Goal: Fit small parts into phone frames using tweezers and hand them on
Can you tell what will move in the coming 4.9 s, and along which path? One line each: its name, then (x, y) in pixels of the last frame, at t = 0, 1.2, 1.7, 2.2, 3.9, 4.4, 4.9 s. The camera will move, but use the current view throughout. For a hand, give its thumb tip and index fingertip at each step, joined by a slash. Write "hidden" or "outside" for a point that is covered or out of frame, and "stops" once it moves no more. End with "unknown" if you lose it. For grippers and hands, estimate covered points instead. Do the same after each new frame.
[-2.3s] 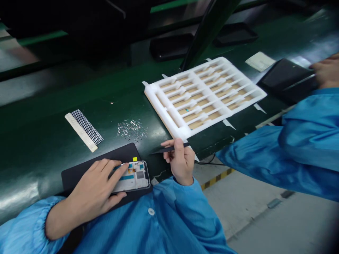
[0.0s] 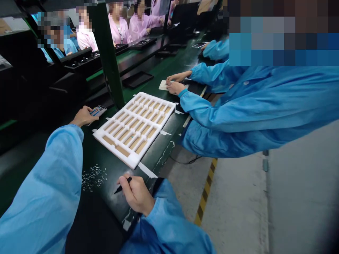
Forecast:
black tweezers: (123, 186) (123, 189) (127, 180) (114, 174) (130, 184) (133, 185) (134, 183)
silver phone frame with blue strips and yellow tab: (95, 113) (73, 130) (35, 163) stops
left hand: (95, 113)/(92, 111) (74, 135)/(73, 129) (105, 250)/(106, 216) (105, 244)/(106, 220) outside/(97, 238) unknown
right hand: (121, 178)/(116, 188) (125, 177)/(117, 188) (128, 173)/(121, 180) (108, 176)/(108, 172) (122, 183)/(121, 184) (124, 183)/(121, 183) (124, 184)/(123, 178)

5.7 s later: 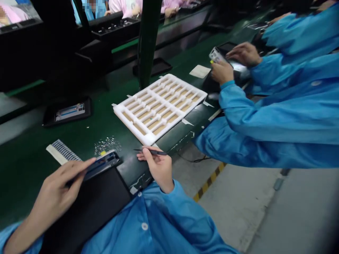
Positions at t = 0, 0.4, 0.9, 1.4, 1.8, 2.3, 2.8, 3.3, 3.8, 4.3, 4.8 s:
black tweezers: (151, 152) (135, 145) (133, 147) (134, 147) (122, 171) (114, 173) (115, 171) (117, 172) (125, 182) (117, 185) (117, 183)
silver phone frame with blue strips and yellow tab: (96, 167) (90, 185) (92, 182) (90, 182) (100, 193) stops
left hand: (87, 173)/(96, 159) (76, 200)/(88, 185) (82, 195)/(92, 185) (80, 194)/(90, 181) (99, 180)/(108, 177) (99, 181)/(108, 178) (102, 180)/(107, 178) (102, 181)/(106, 178) (104, 179)/(107, 178) (103, 179)/(108, 178) (99, 181)/(107, 177)
right hand: (143, 148)/(142, 147) (127, 144)/(129, 145) (125, 145)/(127, 145) (125, 146)/(128, 145) (113, 174)/(111, 175) (107, 176)/(106, 177) (108, 175)/(106, 175) (110, 174)/(108, 174) (119, 181)/(111, 179) (111, 183)/(103, 181) (111, 183)/(104, 181)

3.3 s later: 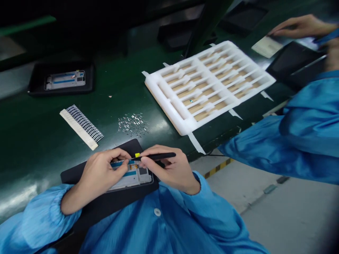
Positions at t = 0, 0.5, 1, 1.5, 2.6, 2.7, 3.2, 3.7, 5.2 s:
black tweezers: (154, 157) (164, 171) (155, 173) (152, 170) (154, 169) (162, 165) (183, 159) (158, 185) hidden
left hand: (126, 162)/(129, 159) (128, 160)/(130, 160) (128, 160)/(131, 159) (123, 162)/(131, 158) (106, 148)/(104, 146) (100, 141)/(98, 141) (99, 144)/(96, 145) (122, 164)/(124, 167) (118, 171)/(127, 162)
right hand: (144, 158)/(140, 157) (154, 168)/(147, 165) (144, 168)/(138, 165) (142, 167)/(136, 165) (145, 165)/(139, 164) (150, 161)/(145, 162) (176, 155)/(165, 156) (138, 171)/(134, 170) (145, 170)/(138, 159)

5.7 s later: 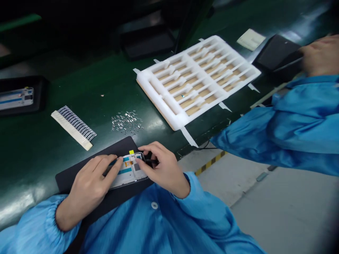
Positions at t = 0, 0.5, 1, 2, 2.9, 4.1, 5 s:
black tweezers: (150, 162) (145, 156) (146, 157) (150, 161) (149, 162) hidden hidden
left hand: (115, 169)/(123, 160) (121, 167)/(130, 159) (122, 167)/(131, 158) (129, 159)/(132, 154) (130, 161)/(135, 153) (126, 169)/(133, 158) (125, 170)/(132, 159)
right hand: (141, 158)/(138, 151) (137, 158)/(140, 151) (136, 157)/(142, 155) (140, 159)/(140, 154) (143, 161)/(141, 154) (145, 168)/(135, 157) (142, 166)/(133, 156)

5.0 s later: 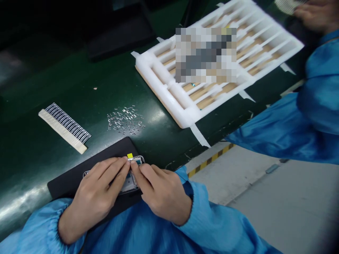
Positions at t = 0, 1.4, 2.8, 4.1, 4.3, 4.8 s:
left hand: (123, 178)/(130, 166) (124, 179)/(131, 167) (122, 174)/(134, 163) (118, 177)/(129, 167) (122, 176)/(129, 166) (119, 202)/(110, 164)

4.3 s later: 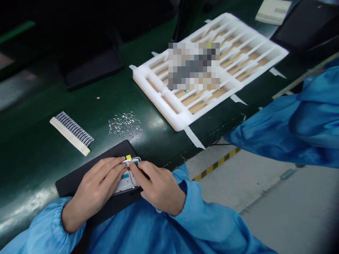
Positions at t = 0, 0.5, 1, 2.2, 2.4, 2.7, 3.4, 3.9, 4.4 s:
black tweezers: hidden hidden (160, 159) (157, 153) (166, 153) (180, 141) (148, 142) (149, 141) (171, 161)
silver phone frame with blue strips and yellow tab: (118, 178) (118, 179) (104, 146) (64, 79) stops
silver phone frame with blue strips and yellow tab: (194, 68) (194, 68) (194, 68) (195, 54) (180, 30) (104, 144) (113, 171) (113, 169) (114, 180)
left hand: (121, 175)/(127, 166) (119, 199)/(110, 164) (97, 160)/(89, 137) (198, 37)/(203, 37) (173, 17)/(181, 14) (90, 145)/(102, 134) (98, 182)/(112, 174) (97, 182)/(114, 174) (101, 173)/(113, 166)
right hand: (143, 173)/(131, 164) (144, 173)/(130, 165) (159, 147)/(154, 144) (155, 144)/(154, 144) (161, 148)/(160, 142) (189, 138)/(163, 138) (140, 140)/(137, 139) (138, 140)/(136, 138) (148, 157)/(144, 156)

